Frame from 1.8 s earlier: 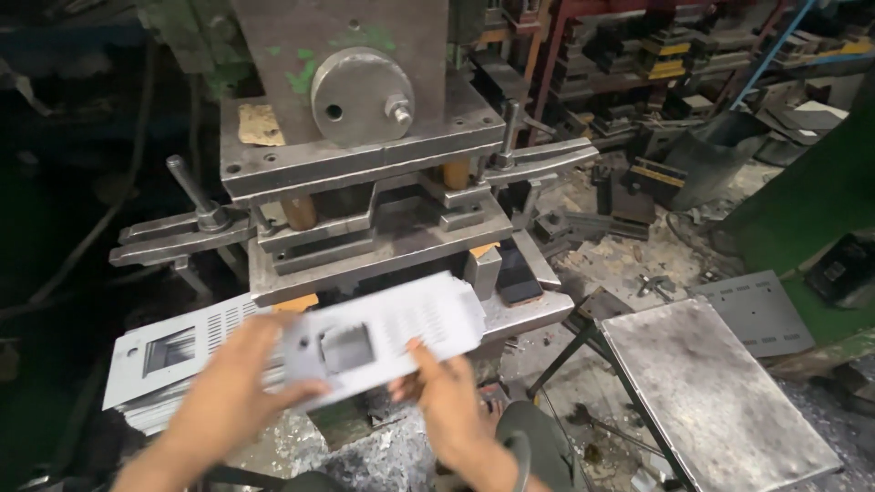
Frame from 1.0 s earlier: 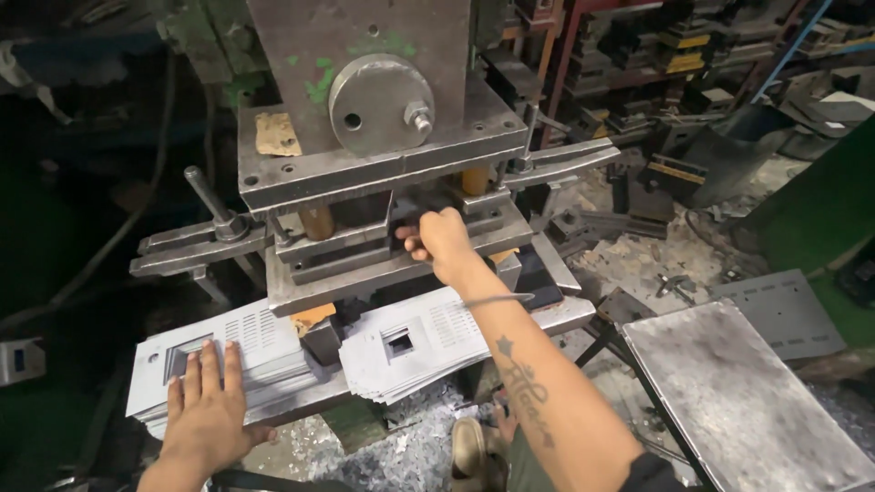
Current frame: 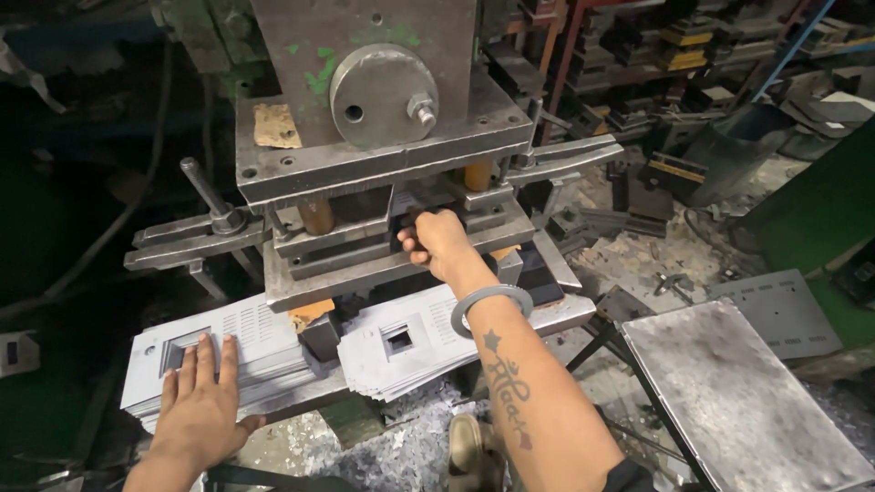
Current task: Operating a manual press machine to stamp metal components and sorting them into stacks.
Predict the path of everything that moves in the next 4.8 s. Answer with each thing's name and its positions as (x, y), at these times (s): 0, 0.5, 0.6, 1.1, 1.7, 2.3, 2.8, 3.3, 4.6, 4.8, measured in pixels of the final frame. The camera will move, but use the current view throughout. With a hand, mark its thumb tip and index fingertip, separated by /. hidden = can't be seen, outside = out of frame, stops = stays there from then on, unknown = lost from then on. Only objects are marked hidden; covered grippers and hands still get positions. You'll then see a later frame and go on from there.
slotted metal plate: (424, 202) (423, 250) (423, 261) (421, 322) (416, 339) stops
slotted metal plate: (213, 347) (213, 347) (213, 347) (209, 355) (207, 393) (177, 358) (122, 382) (280, 381) (422, 205) (421, 202)
left hand: (261, 421)/(224, 338) (254, 408)/(224, 338) (253, 400)/(224, 338) (202, 397)/(226, 339) (202, 434)/(187, 394) (127, 413)/(137, 371) (116, 422)/(127, 399) (266, 439)/(274, 418) (257, 440)/(206, 359) (259, 438)/(211, 356)
right hand: (414, 215)/(408, 225) (422, 222)/(410, 221) (422, 220)/(410, 218) (465, 342)/(458, 351) (421, 433)/(416, 443) (400, 488)/outside outside (359, 430)/(347, 433) (421, 222)/(408, 218) (409, 226)/(399, 226)

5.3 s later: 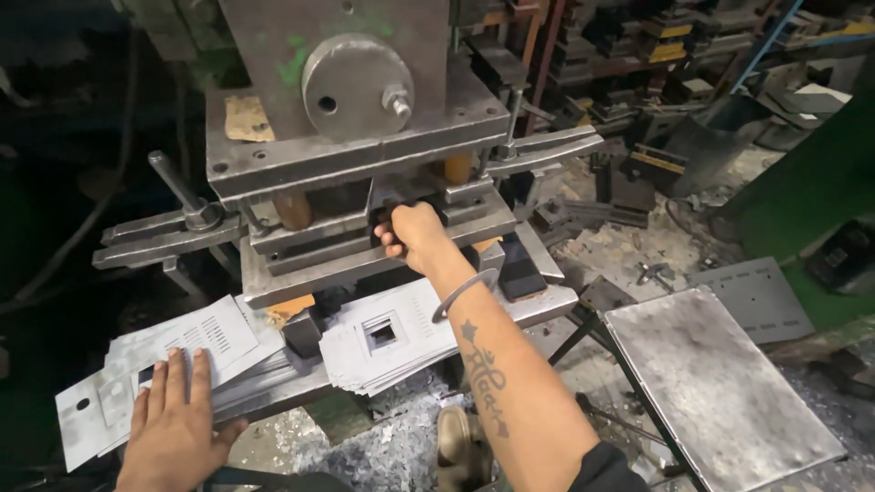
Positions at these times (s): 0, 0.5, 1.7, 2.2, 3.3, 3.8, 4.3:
slotted metal plate: (406, 195) hidden (400, 324) (400, 324) (400, 324) hidden hidden
slotted metal plate: (185, 361) (178, 362) (384, 224) (401, 190) hidden (403, 303) (401, 323)
slotted metal plate: hidden hidden (178, 358) (183, 360) (187, 353) (164, 365) (301, 375)
left hand: (243, 424)/(196, 352) (178, 399)/(117, 378) (303, 273)/(314, 279) (269, 377)/(219, 320) (271, 374)/(230, 327) (225, 381)/(224, 333) (329, 393)/(337, 341)
right hand: (393, 215)/(383, 218) (397, 213)/(386, 210) (390, 242)/(379, 250) (404, 212)/(396, 212) (406, 206)/(395, 205) (445, 328)/(445, 342) (348, 368)/(346, 369)

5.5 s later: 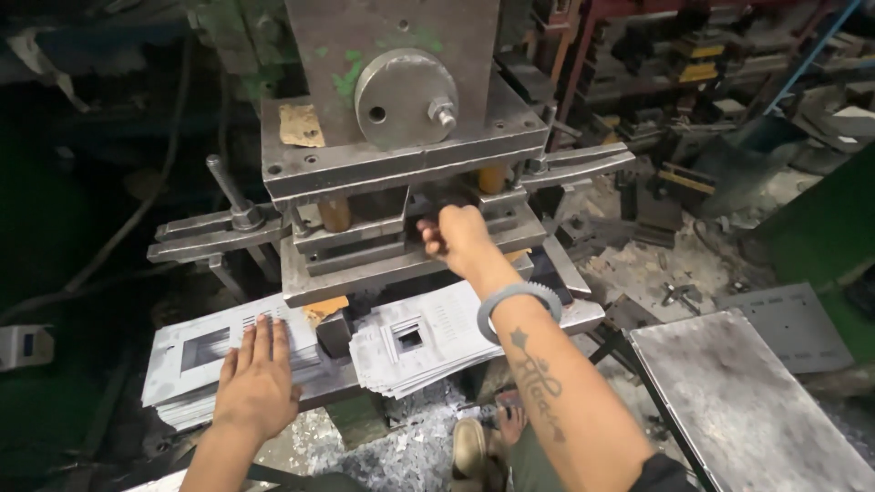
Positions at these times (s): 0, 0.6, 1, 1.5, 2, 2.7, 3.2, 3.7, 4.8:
slotted metal plate: (442, 200) (440, 200) (436, 229) (430, 273) (432, 325) (432, 325) (432, 325) (432, 325) hidden
slotted metal plate: (230, 346) (230, 346) (230, 346) (218, 345) (320, 373) (422, 205) (435, 195) (434, 200) (423, 264)
left hand: (295, 389)/(273, 319) (294, 386)/(273, 320) (290, 372)/(275, 318) (241, 376)/(267, 342) (344, 391)/(356, 343) (284, 384)/(264, 323) (285, 389)/(265, 322) (291, 392)/(266, 323) (283, 373)/(272, 355)
right hand: (437, 215)/(424, 216) (427, 221)/(422, 222) (432, 219)/(421, 220) (473, 292)/(465, 301) (387, 387)/(376, 380) (474, 235)/(467, 242) (426, 218)/(414, 226) (426, 218)/(418, 222) (464, 286)/(458, 293)

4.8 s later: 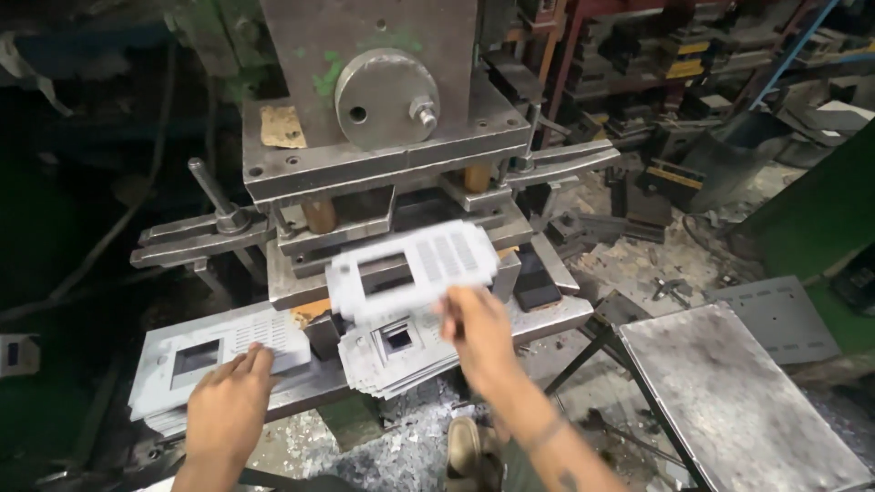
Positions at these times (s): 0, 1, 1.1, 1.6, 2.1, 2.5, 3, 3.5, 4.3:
slotted metal plate: (413, 269) (419, 333) (419, 333) (419, 333) (419, 333) (419, 333) (419, 333) (419, 333) hidden
slotted metal plate: (219, 354) (207, 372) (207, 402) (379, 328) (412, 225) (424, 201) (424, 204) (421, 236) (416, 297)
left hand: (272, 380)/(262, 362) (227, 401)/(237, 373) (239, 403)/(242, 379) (348, 414)/(328, 355) (280, 401)/(246, 330) (283, 407)/(246, 332) (284, 408)/(246, 334) (278, 390)/(250, 334) (256, 394)/(247, 358)
right hand: (454, 290)/(447, 298) (427, 454)/(427, 474) (415, 450)/(412, 465) (444, 331)/(426, 336) (436, 260)/(426, 263) (412, 230)/(408, 243) (412, 226)/(406, 229) (415, 226)/(406, 227) (456, 322)/(450, 328)

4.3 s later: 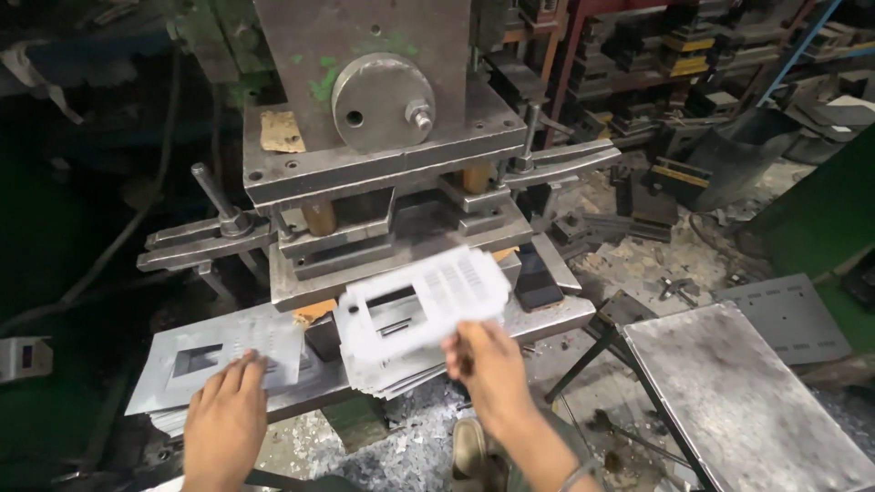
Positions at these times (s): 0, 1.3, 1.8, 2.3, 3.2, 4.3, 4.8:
slotted metal plate: (421, 297) (421, 331) (421, 331) (421, 331) (421, 331) hidden hidden
slotted metal plate: (216, 357) (407, 218) (428, 202) (431, 204) hidden (420, 332) (420, 332)
slotted metal plate: hidden (228, 347) (228, 347) (228, 347) (228, 347) (158, 339) (187, 378)
left hand: (265, 392)/(256, 357) (288, 404)/(250, 339) (287, 405)/(248, 336) (290, 406)/(251, 335) (287, 403)/(252, 335) (176, 393)/(166, 363) (181, 405)/(195, 370)
right hand: (461, 321)/(455, 327) (443, 261)/(430, 268) (427, 222)/(415, 225) (424, 224)/(416, 227) (429, 224)/(421, 223) (468, 401)/(457, 425) (450, 425)/(440, 446)

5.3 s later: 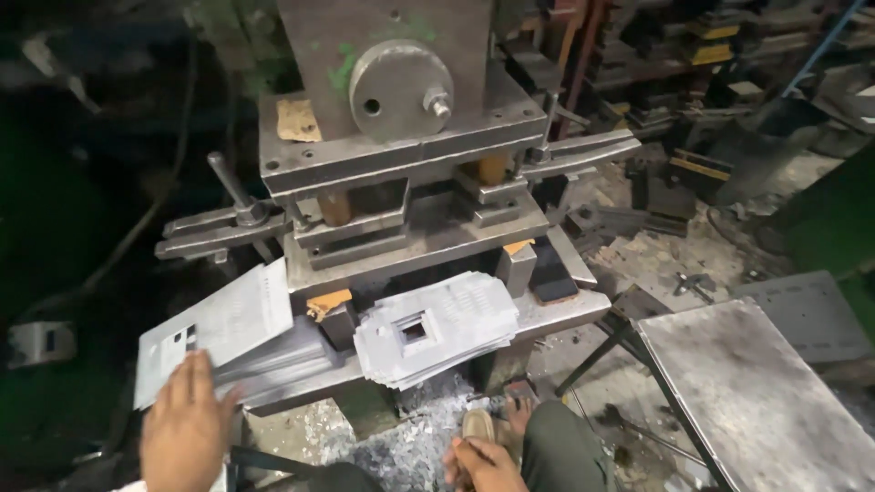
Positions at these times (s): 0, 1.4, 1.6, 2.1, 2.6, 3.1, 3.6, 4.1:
slotted metal plate: (215, 331) (214, 322) (226, 314) (225, 343) (262, 374) (391, 369) (439, 196) (449, 190)
left hand: (231, 382)/(204, 351) (240, 355)/(220, 330) (233, 350)/(225, 331) (232, 375)/(218, 368) (289, 405)/(274, 378) (374, 432)/(343, 383) (311, 358)/(264, 309) (318, 385)/(258, 317)
right hand: (456, 436)/(449, 456) (489, 438)/(495, 427) (502, 404)/(510, 388) (508, 398)/(522, 385) (419, 454)/(410, 467) (427, 371)/(416, 369) (459, 231)/(450, 236) (443, 206)/(429, 214)

